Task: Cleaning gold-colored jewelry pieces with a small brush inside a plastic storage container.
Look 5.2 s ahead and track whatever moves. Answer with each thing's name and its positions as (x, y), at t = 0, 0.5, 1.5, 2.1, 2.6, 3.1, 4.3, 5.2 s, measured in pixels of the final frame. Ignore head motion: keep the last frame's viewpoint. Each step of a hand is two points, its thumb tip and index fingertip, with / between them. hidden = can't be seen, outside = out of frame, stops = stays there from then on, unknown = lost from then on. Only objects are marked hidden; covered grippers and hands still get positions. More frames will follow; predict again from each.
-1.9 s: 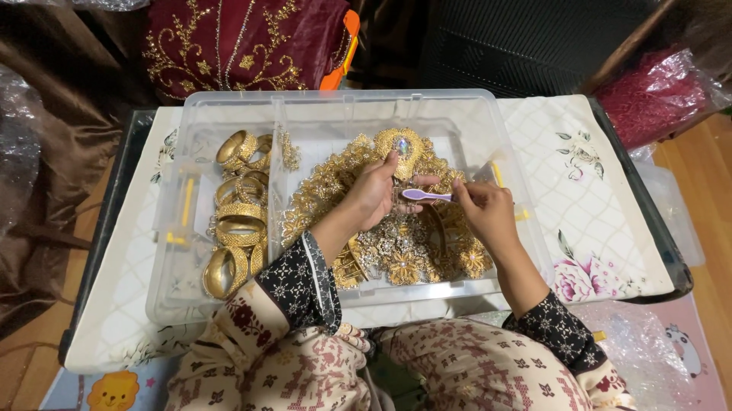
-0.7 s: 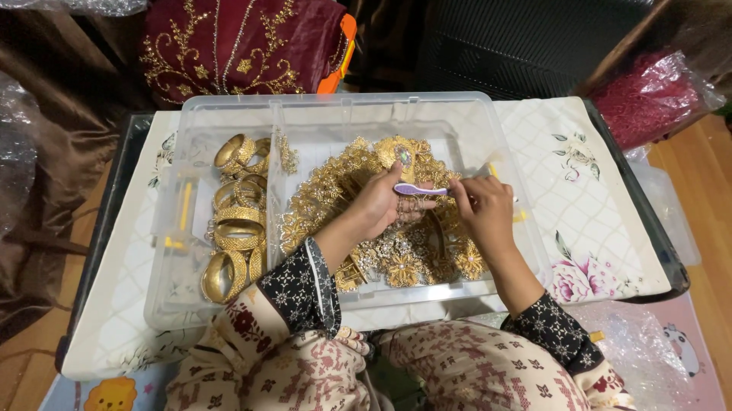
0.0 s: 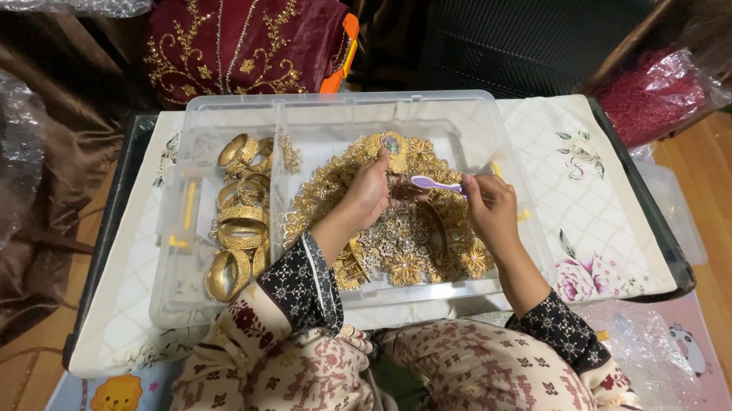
purple and white toothbrush: (441, 186) (426, 205) (417, 219) (418, 255) (420, 256) (421, 252) (425, 205) (442, 196)
gold medallion ornament with dangling chains: (395, 164) (393, 165) (391, 165) (397, 168) (405, 167) (409, 182) (405, 177) (400, 175)
left hand: (390, 145)/(388, 152) (377, 147)/(380, 151) (376, 144)/(391, 152) (414, 157)/(406, 163) (420, 168)/(402, 174) (401, 152)/(417, 168) (410, 167)/(426, 170) (404, 159)/(420, 160)
right hand: (465, 175)/(459, 189) (446, 191)/(447, 203) (434, 205)/(444, 212) (414, 237)/(414, 239) (414, 233)/(419, 246) (416, 228)/(417, 238) (444, 193)/(457, 209) (466, 181)/(461, 199)

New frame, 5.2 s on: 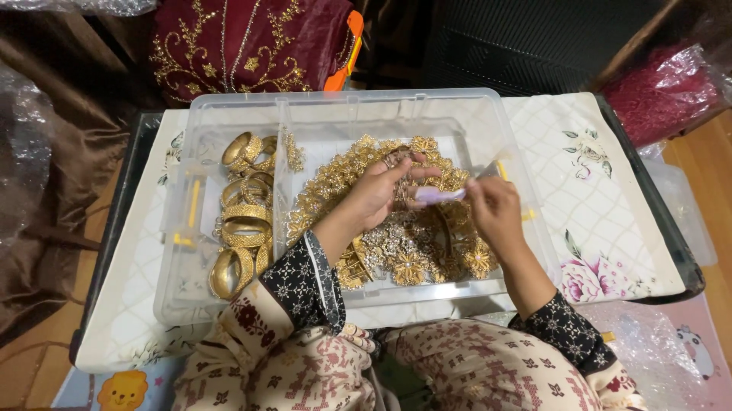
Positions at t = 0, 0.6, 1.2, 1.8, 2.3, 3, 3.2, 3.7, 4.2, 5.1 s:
purple and white toothbrush: (446, 195) (439, 197) (426, 203) (422, 215) (422, 203) (423, 204) (420, 217) (421, 200) (419, 224) (437, 207)
left hand: (408, 157)/(424, 158) (403, 145)/(420, 150) (408, 154)/(429, 165) (410, 155)/(425, 157) (409, 155)/(425, 159) (400, 152)/(413, 158) (400, 148)/(414, 153) (402, 152)/(419, 156) (393, 146)/(408, 149) (390, 139)/(403, 141)
right hand: (470, 180)/(465, 198) (462, 189)/(458, 201) (447, 201)/(449, 206) (444, 210)/(442, 214) (442, 202)/(445, 202) (444, 206)/(447, 208) (439, 212)/(443, 211) (443, 201)/(443, 200) (440, 216)/(445, 219) (454, 201)/(451, 202)

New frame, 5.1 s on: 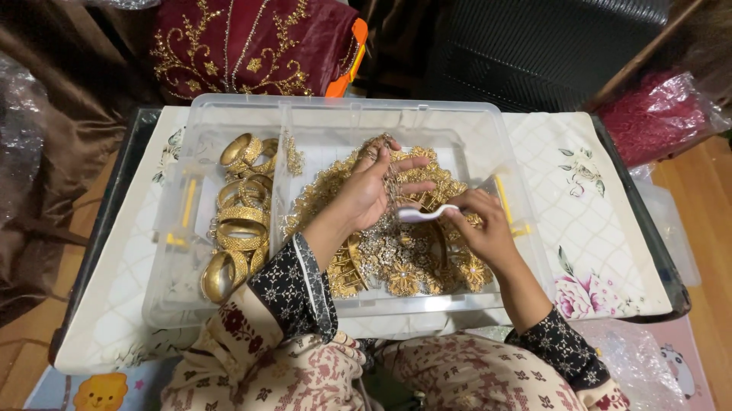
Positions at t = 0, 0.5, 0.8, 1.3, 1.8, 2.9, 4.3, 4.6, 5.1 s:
purple and white toothbrush: (430, 216) (430, 202) (427, 200) (416, 220) (410, 234) (413, 226) (421, 205) (424, 211) (418, 200)
gold medallion ornament with dangling chains: (388, 177) (392, 174) (404, 178) (404, 182) (397, 187) (394, 181) (402, 176) (399, 178) (390, 175)
left hand: (384, 147)/(398, 149) (395, 153)/(407, 158) (409, 166)/(426, 172) (408, 166)/(422, 175) (402, 161)/(417, 169) (397, 158)/(409, 165) (404, 161)/(420, 168) (405, 156)/(420, 163) (397, 159)/(411, 167)
right hand: (446, 211)/(444, 212) (448, 203)/(450, 203) (448, 203)/(447, 202) (440, 215)/(439, 215) (430, 230)/(434, 225) (438, 221)/(439, 224) (440, 213)/(441, 212) (444, 210)/(444, 212) (434, 205)/(435, 206)

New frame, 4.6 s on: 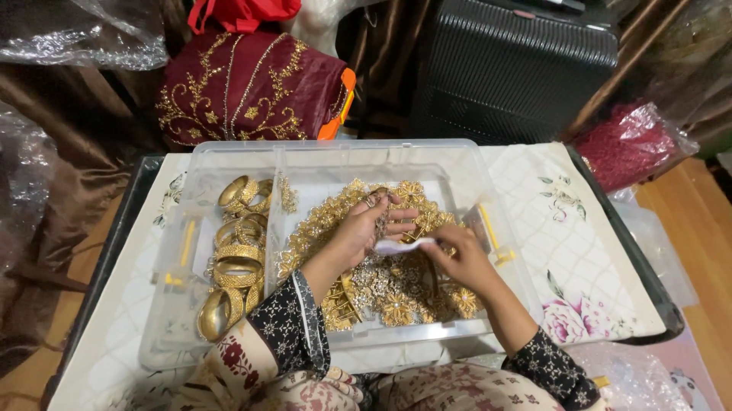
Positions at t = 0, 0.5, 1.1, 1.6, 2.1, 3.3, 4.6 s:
gold medallion ornament with dangling chains: (381, 217) (372, 214) (376, 220) (378, 216) (373, 219) (369, 219) (364, 207)
left hand: (385, 197)/(400, 202) (378, 200)/(392, 206) (378, 206)/(394, 212) (379, 203)/(394, 209) (378, 202)/(392, 206) (370, 198)/(385, 203) (369, 192)/(378, 177)
right hand: (426, 245)/(426, 247) (417, 241)/(419, 241) (417, 250)/(418, 246) (419, 240)/(422, 237) (417, 242)/(418, 243) (417, 253)/(416, 253) (393, 261)/(391, 247)

